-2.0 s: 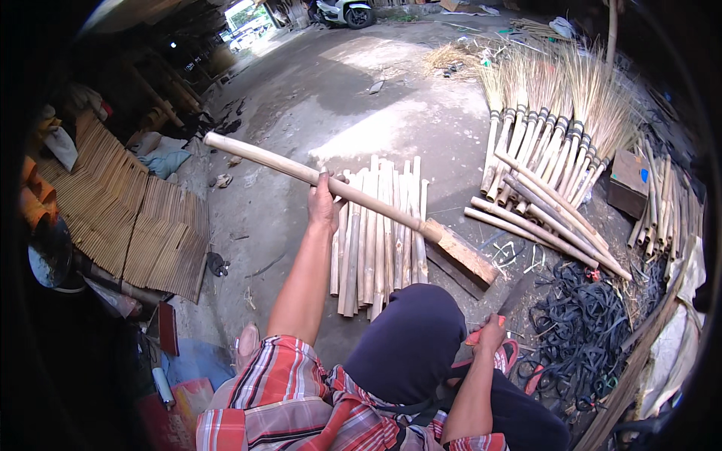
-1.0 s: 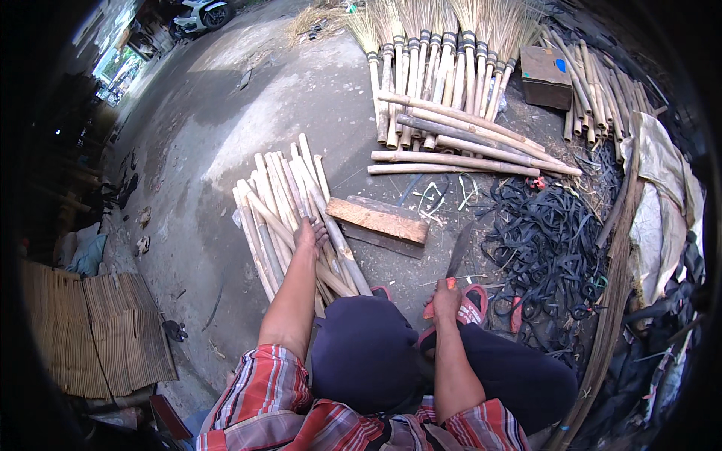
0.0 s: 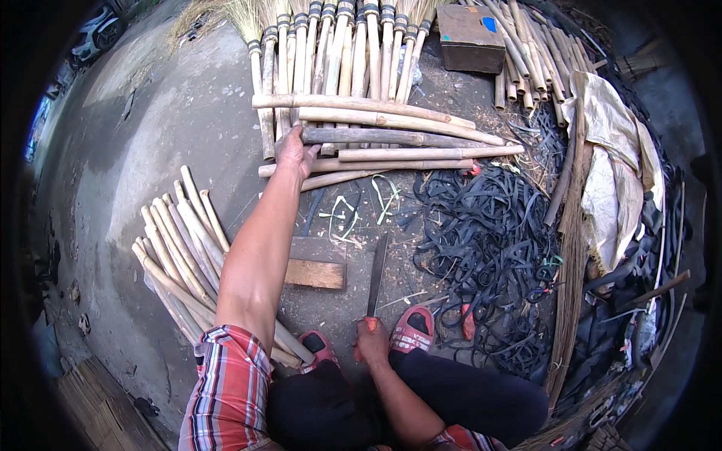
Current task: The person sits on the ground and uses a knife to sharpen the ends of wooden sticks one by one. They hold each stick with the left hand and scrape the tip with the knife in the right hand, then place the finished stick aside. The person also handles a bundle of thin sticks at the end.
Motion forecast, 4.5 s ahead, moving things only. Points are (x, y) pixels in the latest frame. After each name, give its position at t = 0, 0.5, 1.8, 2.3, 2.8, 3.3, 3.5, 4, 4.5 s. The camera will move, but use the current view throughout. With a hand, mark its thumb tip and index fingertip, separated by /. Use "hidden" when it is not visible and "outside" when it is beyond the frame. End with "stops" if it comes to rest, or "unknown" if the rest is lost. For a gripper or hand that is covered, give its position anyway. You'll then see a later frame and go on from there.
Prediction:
long knife with orange handle: (375, 295) (389, 288) (329, 285) (322, 286) (314, 269) (330, 275) (317, 277) (336, 274) (333, 279)
dark gray-brown bamboo stick: (378, 136) outside outside outside outside (184, 450) (185, 435) (185, 430) (186, 408)
right hand: (360, 322)/(359, 328) (368, 310)/(364, 318) (328, 318)/(338, 316) (322, 315)/(331, 312) (331, 312)/(342, 308) (332, 309)/(341, 308) (330, 312)/(340, 312) (335, 307)/(345, 307) (336, 311)/(344, 307)

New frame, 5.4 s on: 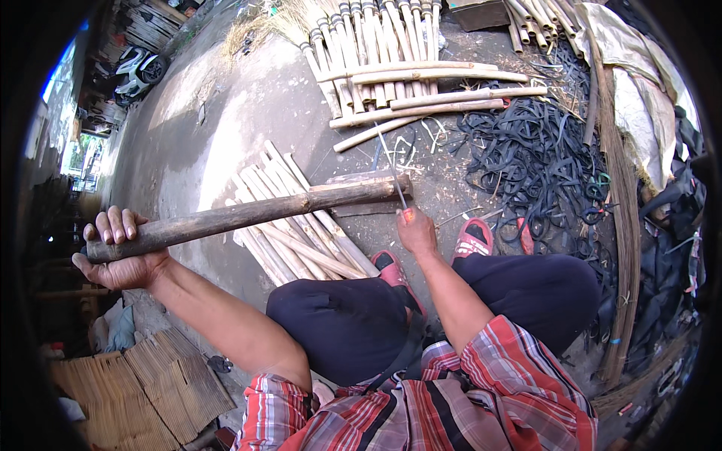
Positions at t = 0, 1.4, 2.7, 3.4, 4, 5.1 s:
long knife with orange handle: (398, 189) (387, 186) (301, 187) (325, 189) (328, 185) (308, 204)
dark gray-brown bamboo stick: (265, 210) (271, 212) (229, 215) (239, 227) (244, 216) (235, 235)
left hand: (80, 261)/(91, 234) (72, 272)/(99, 283) (48, 251)/(81, 226) (59, 313)/(87, 274) (59, 286)/(94, 286) (80, 326)/(91, 285)
right hand: (396, 215)/(404, 215) (395, 214)/(403, 217) (341, 237)/(353, 234) (339, 226)/(351, 223) (342, 224)/(355, 223) (341, 246)/(352, 236)

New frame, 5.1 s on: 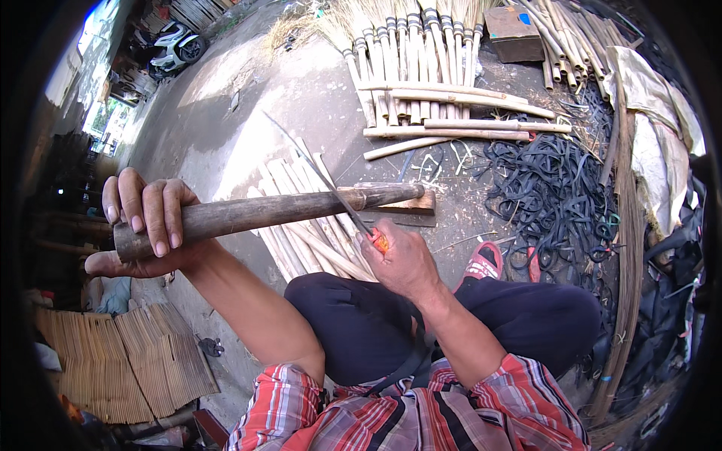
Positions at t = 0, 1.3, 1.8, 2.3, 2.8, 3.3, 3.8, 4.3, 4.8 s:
long knife with orange handle: (342, 200) (409, 194) (407, 198) (348, 201) (345, 203) (375, 208) (421, 206) (456, 123) (526, 175)
dark gray-brown bamboo stick: (282, 209) (288, 218) (290, 203) (282, 194) (274, 191) (265, 179) (296, 119) (466, 165) (465, 175)
left hand: (93, 264)/(119, 224) (109, 235)/(130, 255) (112, 218)/(127, 228) (115, 207)/(126, 198) (106, 201)/(129, 192) (102, 204)/(134, 156) (318, 117)/(302, 107) (461, 198)/(463, 142) (392, 155)/(374, 166)
right hand: (367, 243)/(377, 236) (405, 224)/(416, 230) (412, 230)/(421, 231) (370, 242)/(382, 241) (371, 248)/(381, 245) (389, 245)/(396, 243) (417, 237)/(420, 245) (397, 206)/(409, 202) (504, 175)/(483, 169)

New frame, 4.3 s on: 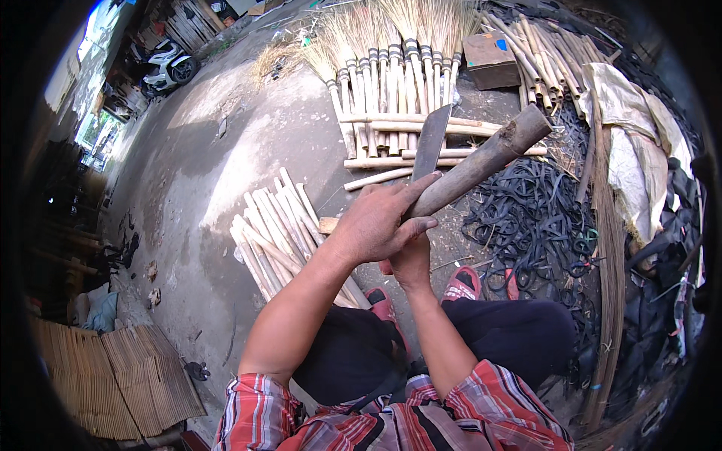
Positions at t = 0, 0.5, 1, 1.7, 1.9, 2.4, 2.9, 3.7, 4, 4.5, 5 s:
long knife with orange handle: (428, 156) (494, 201) (414, 234) (390, 220) (382, 208) (379, 217) (384, 234) (400, 239) stops
pale bamboo stick: (287, 262) (287, 262) (287, 262) (287, 262) (287, 262) (287, 262) (287, 262) (287, 262) (287, 262) (287, 262) (275, 283)
dark gray-brown bamboo stick: (434, 196) (444, 207) (269, 171) (257, 190) (258, 190) (257, 190) (256, 191) (203, 226) (239, 288) stops
left hand: (430, 227)/(431, 174) (367, 189)/(352, 198) (187, 128)/(193, 136) (222, 150)/(224, 163) (221, 151)/(223, 163) (221, 153)/(223, 164) (220, 155)/(222, 165) (160, 247)/(169, 243) (235, 345)/(248, 330) (280, 300)/(301, 305) (296, 293)/(288, 298)
right hand: (373, 235)/(384, 232) (473, 203)/(453, 198) (399, 245)/(393, 249) (392, 251)/(401, 256) (386, 248)/(392, 247) (380, 250)/(389, 250) (385, 253)/(397, 261) (402, 266)/(405, 275) stops

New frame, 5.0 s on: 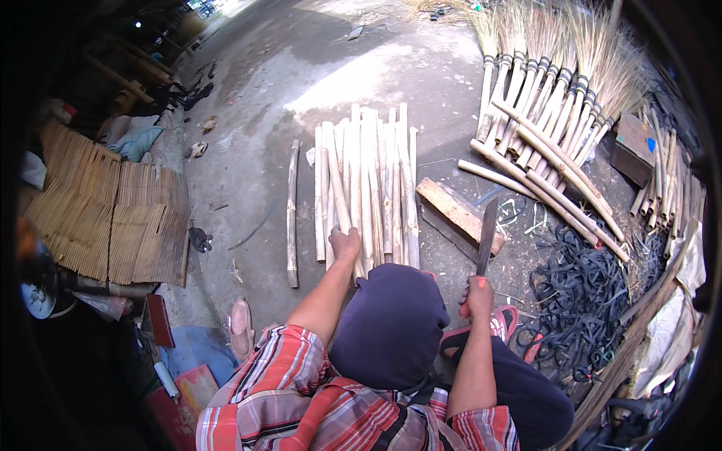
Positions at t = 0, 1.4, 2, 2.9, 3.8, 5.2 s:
long knife with orange handle: (485, 248) (515, 277) (514, 277) (547, 251) (519, 228) (540, 243)
slightly curved pale bamboo stick: (580, 214) (573, 224) (539, 245) (522, 178) (541, 243) (550, 242)
left hand: (351, 228)/(339, 227) (521, 196)/(518, 185) (456, 268)/(440, 262) (565, 84)/(545, 87) (492, 115)/(500, 150) (485, 93)/(511, 149)
right hand: (472, 273)/(467, 284) (492, 286)/(486, 288) (516, 271)/(502, 278) (523, 279)/(516, 282) (496, 264)/(495, 271) (515, 274)/(513, 280)

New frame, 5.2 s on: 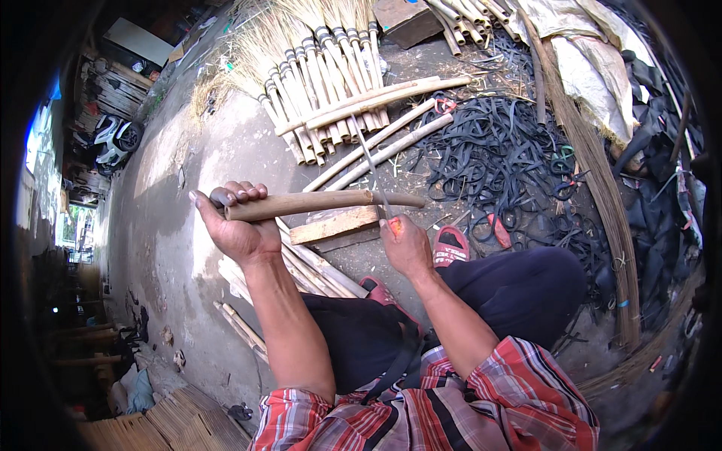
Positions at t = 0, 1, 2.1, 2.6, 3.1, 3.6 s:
long knife with orange handle: (377, 183) (366, 188) (385, 199) (411, 224) (416, 233) (365, 205)
slightly curved pale bamboo stick: (327, 200) (328, 200) (311, 214) (316, 216) (305, 205) (306, 213)
left hand: (190, 199)/(228, 204) (194, 200)/(232, 198) (167, 226)/(212, 214) (173, 220)/(205, 211) (177, 211)/(201, 200) (187, 215)/(210, 208)
right hand: (384, 223)/(394, 226) (378, 227)/(388, 227) (392, 232)/(400, 239) (412, 248)/(418, 250) (410, 256)/(416, 263) (365, 236)/(375, 240)

